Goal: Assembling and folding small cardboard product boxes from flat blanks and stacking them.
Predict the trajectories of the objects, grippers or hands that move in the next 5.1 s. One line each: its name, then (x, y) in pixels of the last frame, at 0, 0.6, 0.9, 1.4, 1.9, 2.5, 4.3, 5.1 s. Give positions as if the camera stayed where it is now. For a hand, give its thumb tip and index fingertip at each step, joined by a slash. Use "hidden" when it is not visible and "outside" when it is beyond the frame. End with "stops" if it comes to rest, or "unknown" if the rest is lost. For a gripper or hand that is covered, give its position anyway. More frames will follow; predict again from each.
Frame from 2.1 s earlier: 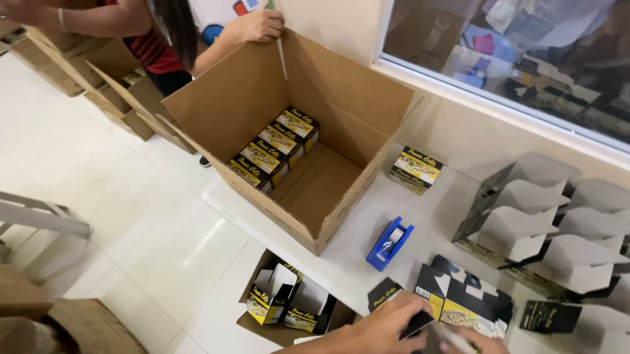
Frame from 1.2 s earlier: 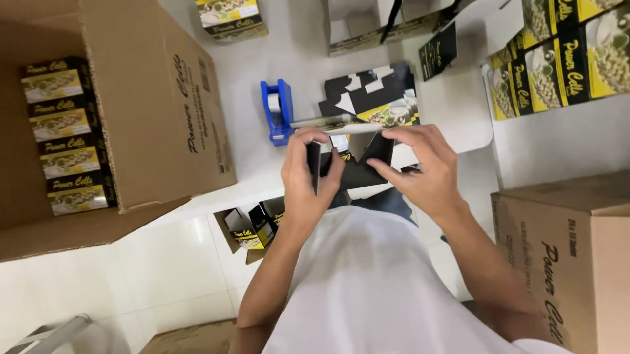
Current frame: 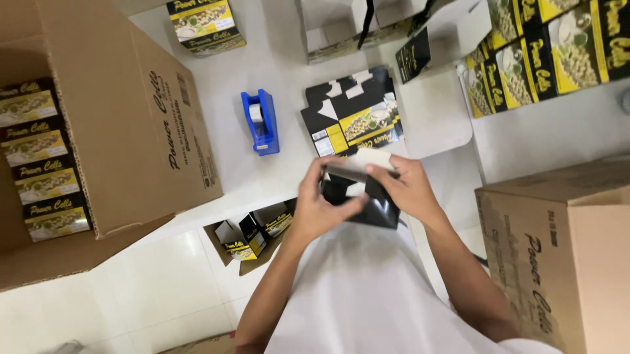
black and yellow product box: (360, 192) (387, 201) (384, 201) (393, 187) (377, 189) (414, 154) outside outside
blue tape dispenser: (260, 122) (260, 122) (260, 122) (260, 122) (260, 122) (260, 122) (260, 122) (361, 162)
left hand: (353, 192)/(337, 164) (372, 211)/(359, 183) (373, 199)/(356, 176) (389, 228)/(373, 173) (366, 219)/(345, 155) (362, 195)/(347, 146) (262, 6)/outside (368, 172)/(348, 145)
right hand: (371, 167)/(375, 155) (382, 174)/(384, 171) (380, 174)/(381, 171) (407, 155)/(406, 143) (385, 186)/(383, 159) (381, 202)/(381, 153) unknown

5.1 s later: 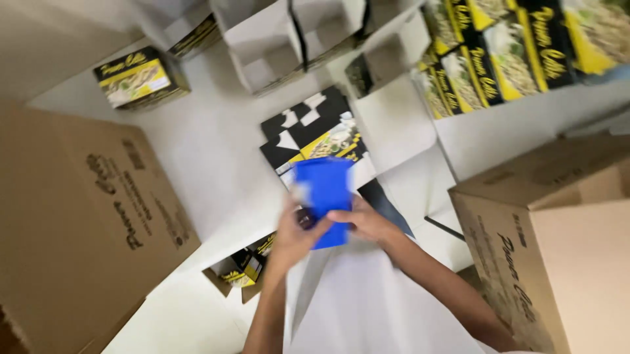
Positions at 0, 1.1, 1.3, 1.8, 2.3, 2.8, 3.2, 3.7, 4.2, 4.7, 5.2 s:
blue tape dispenser: (323, 197) outside outside outside stops
black and yellow product box: (315, 138) (271, 155) (279, 150) (270, 172) (332, 157) (331, 176) (329, 198) (315, 210) (315, 210) (291, 185) (384, 174)
left hand: (326, 216)/(304, 186) (230, 151)/(215, 149) (230, 152)/(218, 150) (220, 186)/(212, 175) (279, 146)/(256, 139) (297, 174)/(253, 163) (300, 184)/(269, 161) (297, 192)/(266, 161) (326, 229)/(319, 184) (293, 174)/(291, 149) (349, 201)/(336, 152)
right hand: (338, 208)/(326, 183) outside outside outside (393, 147)/(402, 119) (384, 191)/(401, 177) (378, 216)/(387, 203) (375, 233)/(363, 220) (348, 253)/(338, 229) (371, 217)/(365, 195) (423, 232)/(439, 180)

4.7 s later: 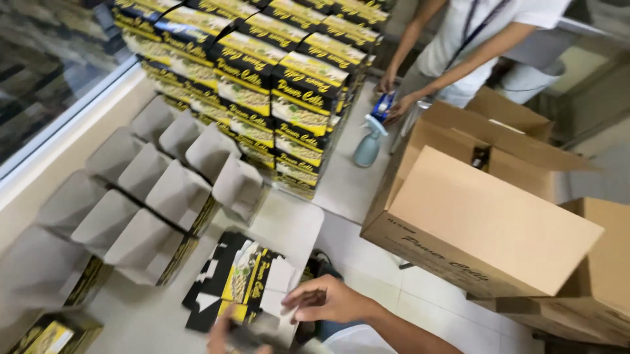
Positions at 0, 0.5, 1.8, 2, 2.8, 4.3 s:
black and yellow product box: (258, 336) (287, 275) (299, 317) (296, 330) (296, 323) (315, 330)
left hand: (252, 326)/(239, 307) (274, 314)/(236, 289) (290, 315)/(258, 318) (294, 322)/(268, 323) (282, 319)/(263, 316) (308, 332)/(281, 321)
right hand: (304, 310)/(293, 298) (340, 290)/(330, 245) (344, 328)/(308, 267) (331, 312)/(294, 273) (330, 301)/(310, 285) (315, 302)/(309, 289)

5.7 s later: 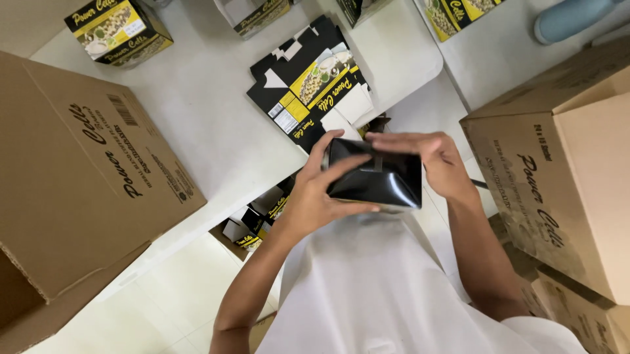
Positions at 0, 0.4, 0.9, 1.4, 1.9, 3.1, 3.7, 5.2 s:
black and yellow product box: (374, 175) (349, 173) (365, 94) outside outside outside stops
black and yellow product box: (311, 87) (311, 87) (311, 87) (311, 87) (311, 87) (272, 112) (251, 135) (289, 175)
left hand: (375, 212)/(364, 155) (365, 207)/(331, 137) (300, 146)/(246, 103) (343, 54)/(328, 50) outside (241, 123)/(196, 115) (222, 124)/(173, 122) (278, 162)/(245, 110)
right hand: (402, 137)/(387, 132) (370, 165)/(365, 140) (401, 138)/(402, 98) (420, 52)/(397, 45) (403, 40)/(381, 51) (295, 82)/(290, 46) (298, 138)/(293, 118) (308, 164)/(302, 159)

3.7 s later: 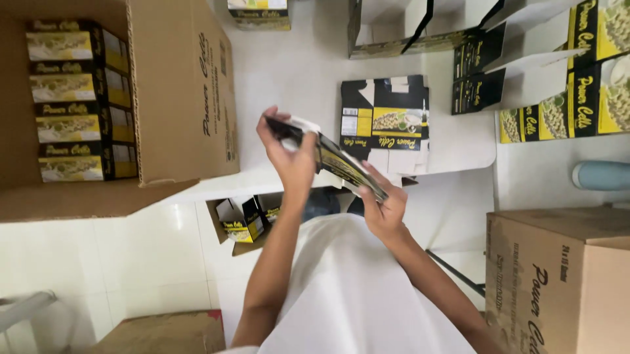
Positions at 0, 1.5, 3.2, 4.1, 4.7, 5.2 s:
black and yellow product box: (327, 157) (354, 210) (378, 171) (350, 183) (362, 179) (372, 176)
left hand: (310, 136)/(273, 111) (356, 196)/(367, 143) (345, 166)/(343, 152) (358, 191)/(342, 173) unknown
right hand: (368, 182)/(371, 164) (375, 211)/(367, 203) (402, 164)/(404, 130) unknown

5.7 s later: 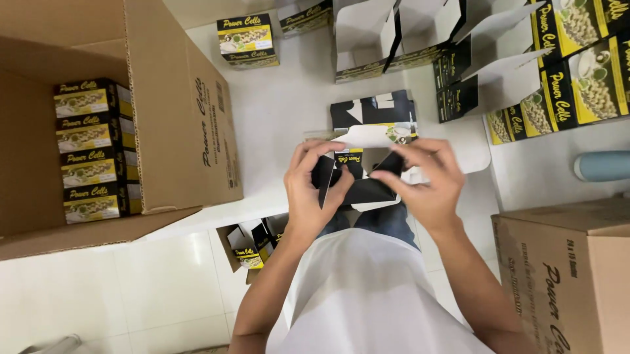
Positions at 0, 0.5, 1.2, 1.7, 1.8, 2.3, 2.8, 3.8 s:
black and yellow product box: (362, 169) (376, 207) (390, 214) (386, 215) (384, 215) (380, 216) (388, 193) (279, 71)
left hand: (345, 168)/(339, 145) (373, 211)/(360, 178) (382, 217)/(371, 186) (383, 249)/(378, 201) (384, 249)/(368, 192) (384, 245)/(352, 175) (328, 202)/(358, 217) (304, 94)/(303, 93)
right hand: (374, 174)/(395, 145) (386, 191)/(392, 185) (399, 187)/(416, 200) (408, 209)/(396, 194) (396, 211)/(394, 193) (388, 235)/(383, 200) (425, 232)/(456, 181) (422, 242)/(423, 223)

